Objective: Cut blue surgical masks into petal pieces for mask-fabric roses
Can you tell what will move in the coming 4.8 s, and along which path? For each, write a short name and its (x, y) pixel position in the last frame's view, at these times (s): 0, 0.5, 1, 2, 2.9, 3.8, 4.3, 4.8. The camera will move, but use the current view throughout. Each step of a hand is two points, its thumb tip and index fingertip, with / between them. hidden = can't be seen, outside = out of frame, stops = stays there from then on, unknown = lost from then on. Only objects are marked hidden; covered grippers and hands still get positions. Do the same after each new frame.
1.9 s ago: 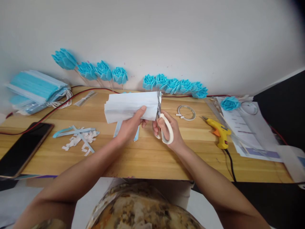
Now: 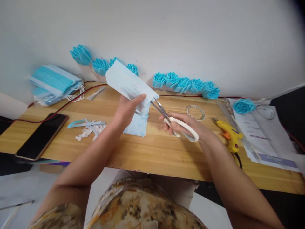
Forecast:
pale blue-white pleated mask sheet: (131, 85) (140, 91) (140, 91) (141, 91) (142, 91) (141, 93) (138, 93) (135, 91)
left hand: (147, 94)/(142, 86) (156, 103)/(150, 96) (157, 104)/(152, 98) (158, 105)/(153, 91) (158, 104)/(153, 90) (152, 96)/(149, 94) (154, 101)/(150, 92) (152, 98)/(148, 92)

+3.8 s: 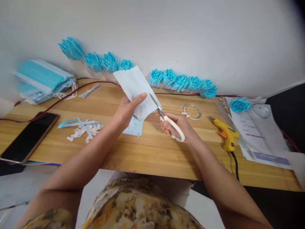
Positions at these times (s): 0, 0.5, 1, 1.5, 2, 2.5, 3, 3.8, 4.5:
pale blue-white pleated mask sheet: (136, 91) (133, 90) (131, 88) (137, 91) (141, 94) (142, 95) (141, 95) (141, 95) (142, 98)
left hand: (148, 94)/(146, 92) (150, 99)/(146, 90) (148, 96)/(145, 90) (154, 103)/(148, 97) (156, 106)/(150, 101) (157, 106)/(151, 102) (158, 106)/(152, 100) (158, 106)/(151, 100) (151, 97)/(149, 97)
right hand: (158, 124)/(153, 116) (160, 122)/(154, 118) (162, 124)/(152, 118) (164, 124)/(158, 126) (163, 123)/(159, 126) (163, 122)/(160, 126) (162, 122)/(162, 126) (161, 121)/(162, 125) (158, 123)/(159, 122)

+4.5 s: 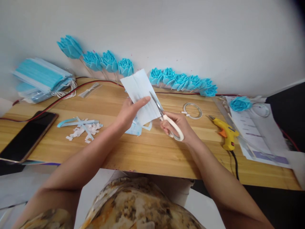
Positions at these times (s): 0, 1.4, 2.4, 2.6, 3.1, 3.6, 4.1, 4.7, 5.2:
pale blue-white pleated mask sheet: (142, 97) (146, 101) (146, 101) (146, 102) (143, 103) (147, 108) (148, 108) (149, 111) (149, 111)
left hand: (151, 96)/(149, 96) (158, 105)/(152, 102) (158, 105)/(153, 101) (155, 99)/(151, 100) (150, 97)/(146, 97) (155, 101)/(150, 100) (156, 101)/(150, 101) (157, 104)/(151, 102) (157, 104)/(151, 102)
right hand: (157, 122)/(158, 121) (162, 120)/(162, 125) (158, 122)/(164, 125) (159, 120)/(163, 124) (161, 122)/(160, 125) (162, 121)/(159, 123) (161, 121)/(159, 122) (159, 121)/(159, 123) (158, 121)/(162, 125)

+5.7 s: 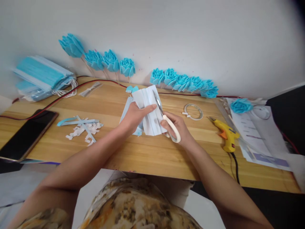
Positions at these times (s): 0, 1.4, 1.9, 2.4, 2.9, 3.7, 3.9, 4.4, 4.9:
pale blue-white pleated mask sheet: (150, 111) (151, 117) (152, 118) (152, 118) (152, 117) (152, 121) (151, 121) (151, 121) (147, 122)
right hand: (158, 121)/(160, 124) (160, 122)/(157, 121) (159, 121)/(158, 122) (159, 121)/(162, 125) (158, 121)/(162, 125) (160, 121)/(162, 124) (159, 121)/(162, 126) (157, 122)/(162, 126) (158, 120)/(154, 116)

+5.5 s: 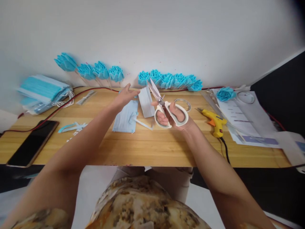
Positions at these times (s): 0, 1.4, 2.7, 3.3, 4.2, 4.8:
white-handled scissors: (164, 108) (168, 130) stops
thin white mask edge strip: (144, 125) (57, 119) (76, 132) (76, 132) hidden hidden
left hand: (140, 89)/(135, 84) (56, 86)/(68, 81) (89, 133)/(91, 112) (72, 123)/(84, 119) (95, 117)/(101, 113) (139, 91)/(138, 79)
right hand: (170, 101)/(153, 108) (170, 132)/(156, 121) (163, 129)/(155, 122) (144, 139)/(138, 135) (171, 127)/(166, 125) (162, 88)/(163, 76)

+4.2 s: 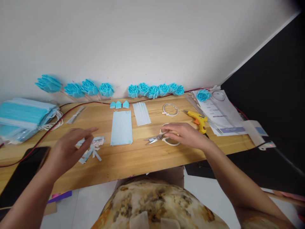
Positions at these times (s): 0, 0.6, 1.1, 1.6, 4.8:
pair of blue fabric roses: (138, 90) (138, 90) (138, 89) (135, 82) (133, 82)
left hand: (92, 137)/(98, 131) (131, 102)/(128, 91) (134, 94)/(130, 86) (131, 89)/(125, 79) (136, 86)/(127, 76)
right hand: (165, 134)/(160, 132) (151, 96)/(150, 86) (143, 91)/(142, 82) (138, 85)/(139, 70) unknown

